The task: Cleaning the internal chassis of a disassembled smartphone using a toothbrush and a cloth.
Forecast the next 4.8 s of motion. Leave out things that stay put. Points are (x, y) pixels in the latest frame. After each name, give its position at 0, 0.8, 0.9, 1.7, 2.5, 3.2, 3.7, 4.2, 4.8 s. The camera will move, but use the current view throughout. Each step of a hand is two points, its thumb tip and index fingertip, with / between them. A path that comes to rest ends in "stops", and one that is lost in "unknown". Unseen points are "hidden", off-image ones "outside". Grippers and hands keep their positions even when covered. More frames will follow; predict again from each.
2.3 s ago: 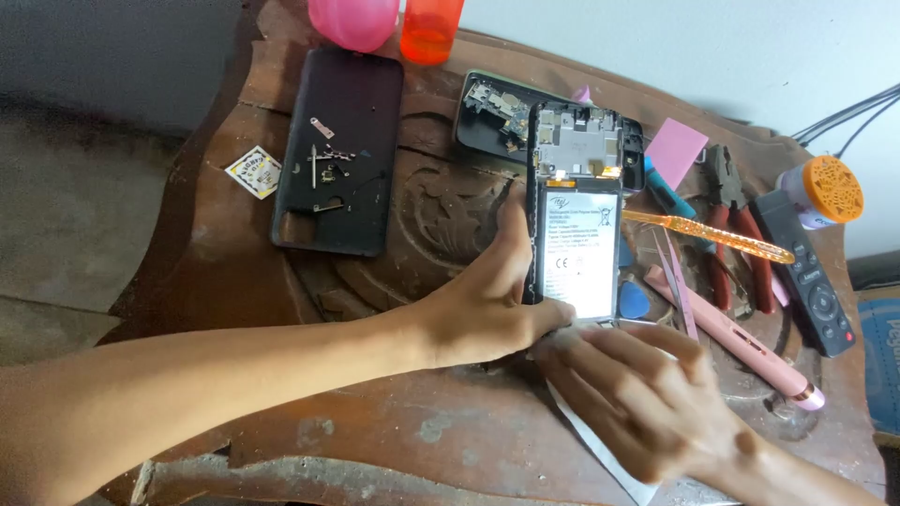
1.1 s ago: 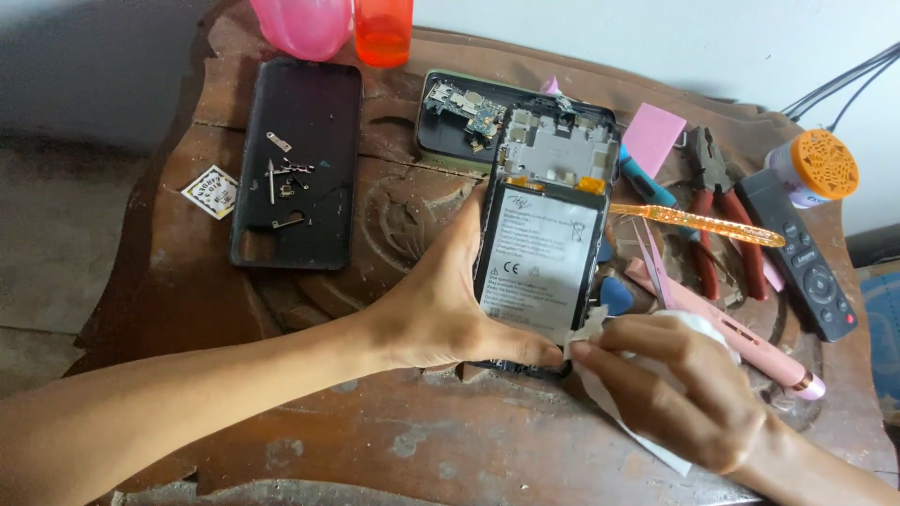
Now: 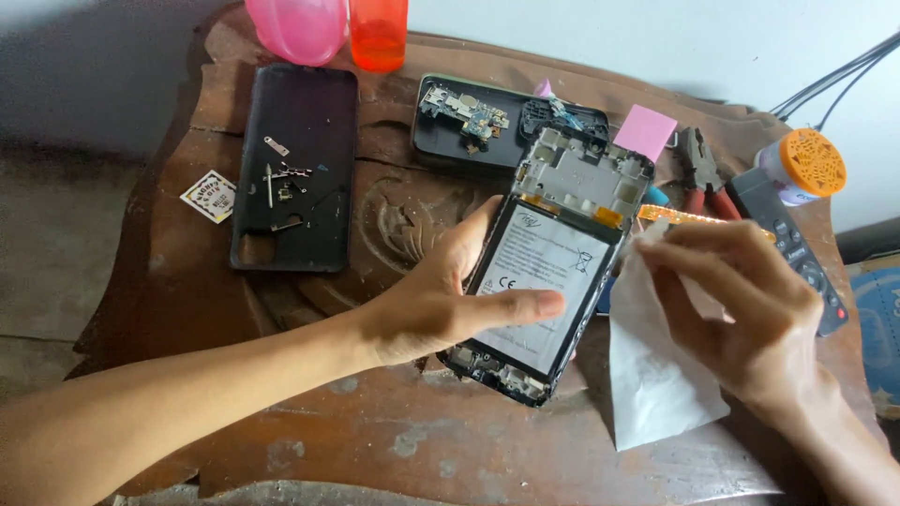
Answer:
opened smartphone chassis with battery: (546, 267) (531, 257) (530, 258) (533, 249) (545, 271) (548, 280) (546, 277) (548, 281) (544, 255)
white tissue: (658, 351) (634, 340) stops
orange toothbrush: (686, 218) (662, 201) (666, 200) (662, 320) (660, 307) (704, 266) (738, 223) (731, 231) (737, 186)
left hand: (552, 312)/(560, 217) (546, 311)/(544, 216) (545, 311)/(542, 218) (547, 312)/(540, 218) (548, 337)/(562, 234) (540, 359)/(571, 255) (543, 349)/(567, 245) (541, 357)/(565, 251) (545, 333)/(550, 217)
right hand: (648, 267)/(649, 246) (687, 215)/(666, 181) (690, 216)/(678, 186) (669, 344)/(660, 291) (659, 328)/(656, 283) (704, 267)/(698, 233) (739, 227)/(730, 194) (730, 236)/(726, 209) (747, 189)/(717, 207)

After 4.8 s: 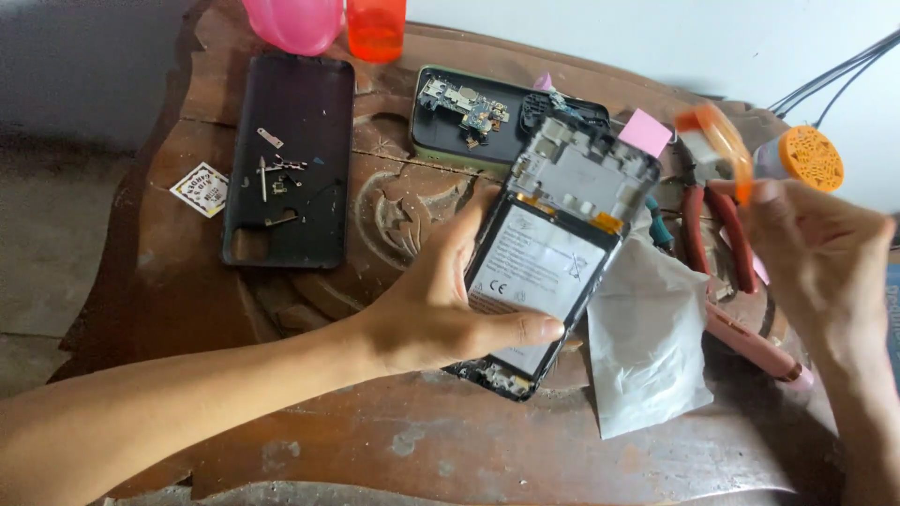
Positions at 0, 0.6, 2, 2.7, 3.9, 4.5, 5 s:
opened smartphone chassis with battery: (551, 256) (550, 242) (573, 293) (574, 328) (600, 222) (530, 145) (515, 135)
orange toothbrush: (742, 186) (724, 209) (753, 245) (736, 253) (786, 219) (722, 263) (690, 259)
left hand: (553, 337)/(557, 216) (550, 327)/(546, 211) (556, 384)/(584, 261) (550, 418)/(590, 306) (540, 313)/(580, 220) (500, 214)/(501, 204) (494, 219)/(483, 180)
right hand: (754, 189)/(722, 206) (728, 232)/(700, 207) (764, 260)/(737, 238) (756, 265)/(726, 270) (714, 250)/(734, 249) (696, 301)/(676, 243) (666, 308)/(668, 227)

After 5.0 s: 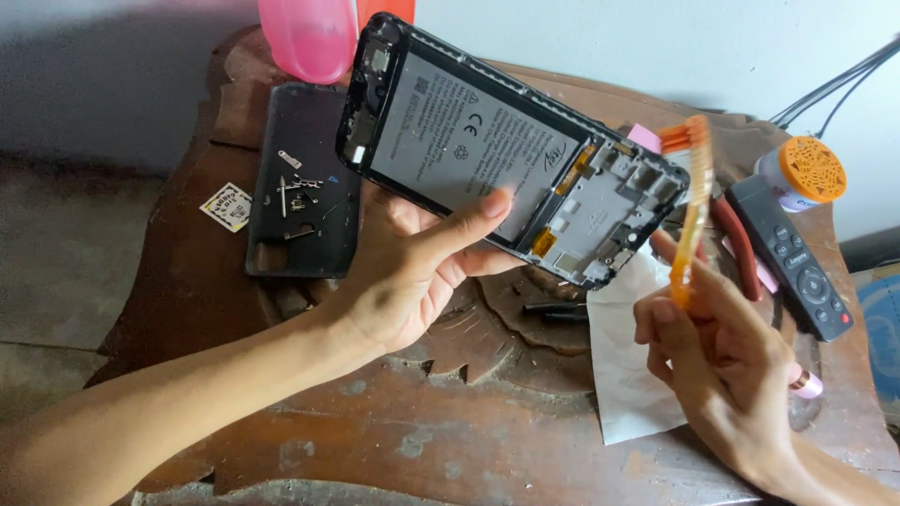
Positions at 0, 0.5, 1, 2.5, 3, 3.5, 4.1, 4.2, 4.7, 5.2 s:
opened smartphone chassis with battery: (512, 152) (523, 167) (475, 130) (546, 286) (539, 297) (523, 369) (521, 336) (519, 337) (514, 376) (510, 352)
orange toothbrush: (685, 264) (692, 264) (712, 263) (677, 292) (714, 276) (666, 301) (756, 293) (741, 296) (670, 295) (765, 165)
left hand: (494, 228)/(484, 193) (516, 232)/(515, 199) (472, 186)/(492, 162) (546, 336)/(575, 271) (538, 339)/(575, 278) (531, 389)/(550, 372) (531, 366)/(553, 344) (532, 368)/(554, 346) (532, 399)/(529, 383) (525, 372)/(561, 327)
right hand: (663, 312)/(663, 234) (670, 299)/(659, 276) (710, 312)/(719, 250) (667, 329)/(687, 273) (710, 331)/(697, 246) (687, 350)/(672, 286) (769, 335)/(757, 282) (755, 336)/(745, 277) (687, 344)/(674, 270) (768, 191)/(768, 161)

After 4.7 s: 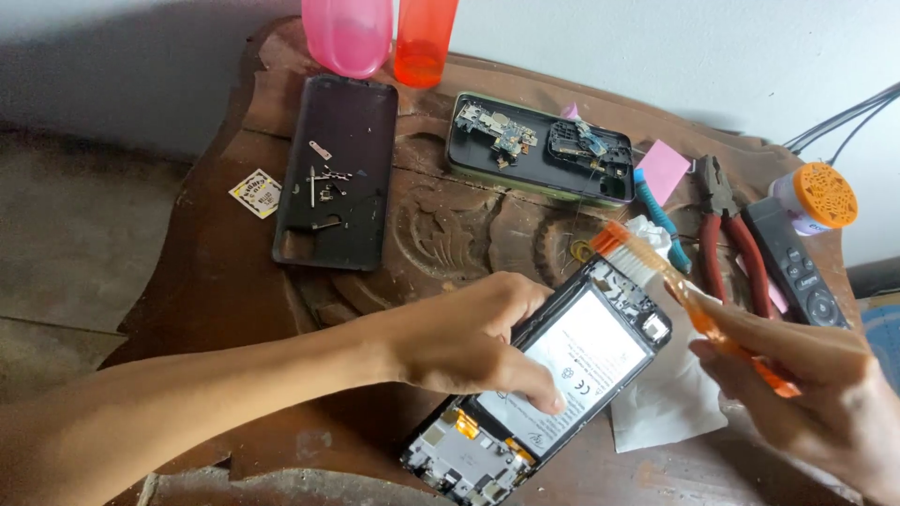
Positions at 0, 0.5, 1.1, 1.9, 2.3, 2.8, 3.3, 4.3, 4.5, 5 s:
opened smartphone chassis with battery: (540, 382) (536, 359) (533, 382) (520, 429) (522, 383) (525, 372) (519, 390) (530, 367) (541, 346) (556, 333)
orange toothbrush: (697, 312) (787, 192) (768, 265) stops
small pink cloth: (661, 170) (661, 170) (661, 170) (661, 170) (688, 182) (751, 157) (747, 196) (663, 299) (692, 292) (711, 265)
left hand: (558, 407)/(554, 391) (556, 379)/(585, 337) (575, 394)/(560, 388) (564, 451)/(542, 422) (559, 405)/(579, 366) (565, 389)/(554, 367) (564, 405)/(555, 392) (574, 378)/(566, 368) (580, 355)/(608, 316) (583, 336)/(605, 295)
right hand: (702, 361)/(693, 288) (783, 217)/(783, 188) (670, 311)/(696, 217) (660, 201)/(632, 161) (663, 198)/(662, 176) (743, 149)/(747, 139) (720, 196)/(719, 187) (688, 333)/(643, 297) (683, 304)/(684, 294) (696, 295)/(702, 257)

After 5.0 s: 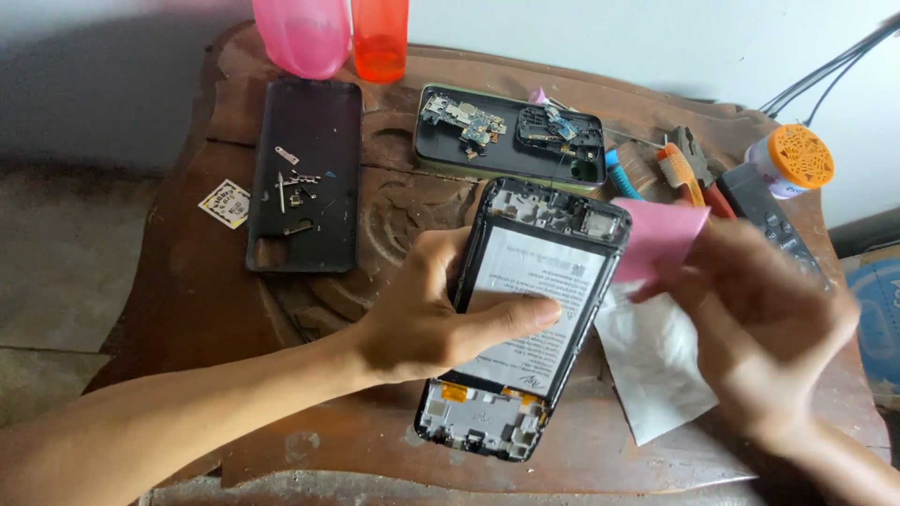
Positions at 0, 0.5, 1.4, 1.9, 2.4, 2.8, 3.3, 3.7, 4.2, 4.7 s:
opened smartphone chassis with battery: (522, 318) (525, 351) (520, 331) (499, 289) (486, 279) (473, 223) (493, 201) (479, 196) (504, 215) (513, 192)
small pink cloth: (655, 239) (647, 257) (603, 291) (553, 390) (563, 402) (665, 329) (639, 236) (593, 285) hidden hidden
left hand: (546, 318)/(568, 276) (552, 342)/(574, 311) (543, 310)/(563, 285) (515, 266)/(520, 247) (495, 240)/(492, 223) (457, 184)/(451, 147) (474, 206)/(488, 200) (465, 205)/(476, 180) (478, 209)/(484, 190) (500, 207)/(534, 198)
right hand: (667, 267)/(671, 229) (664, 278)/(660, 272) (597, 319)/(609, 339) (548, 391)/(562, 398) (567, 429)/(569, 424) (679, 315)/(721, 304) (640, 261)/(650, 280) (606, 279)/(610, 289) (622, 280)/(627, 290) (640, 226)/(631, 218)

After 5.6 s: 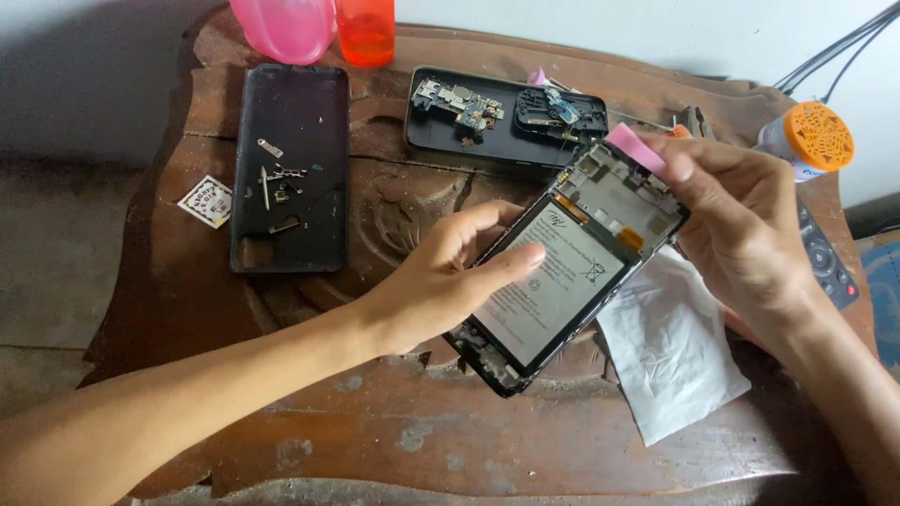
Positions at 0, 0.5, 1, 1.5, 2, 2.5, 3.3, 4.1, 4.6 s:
opened smartphone chassis with battery: (565, 267) (560, 271) (545, 234) (527, 223) (515, 219) (507, 216) (509, 212) (505, 225) (512, 226)
small pink cloth: (636, 149) (626, 165) (651, 173) (590, 226) (565, 299) (559, 316) (556, 322) (554, 363) (550, 373)
left hand: (541, 258)/(562, 236) (539, 262)/(557, 247) (516, 229)/(534, 206) (505, 224)/(514, 201) (489, 209)/(493, 179) (486, 203)/(489, 192) (485, 203)/(482, 176) (493, 217)/(485, 203) (492, 218)/(489, 204)
right hand: (664, 172)/(636, 142) (649, 190)/(639, 167) (654, 197)/(659, 173) (600, 240)/(597, 231) (553, 323)/(560, 345) (549, 346)/(552, 334) (544, 353)/(548, 340) (556, 410)/(533, 398) (565, 423)/(538, 408)

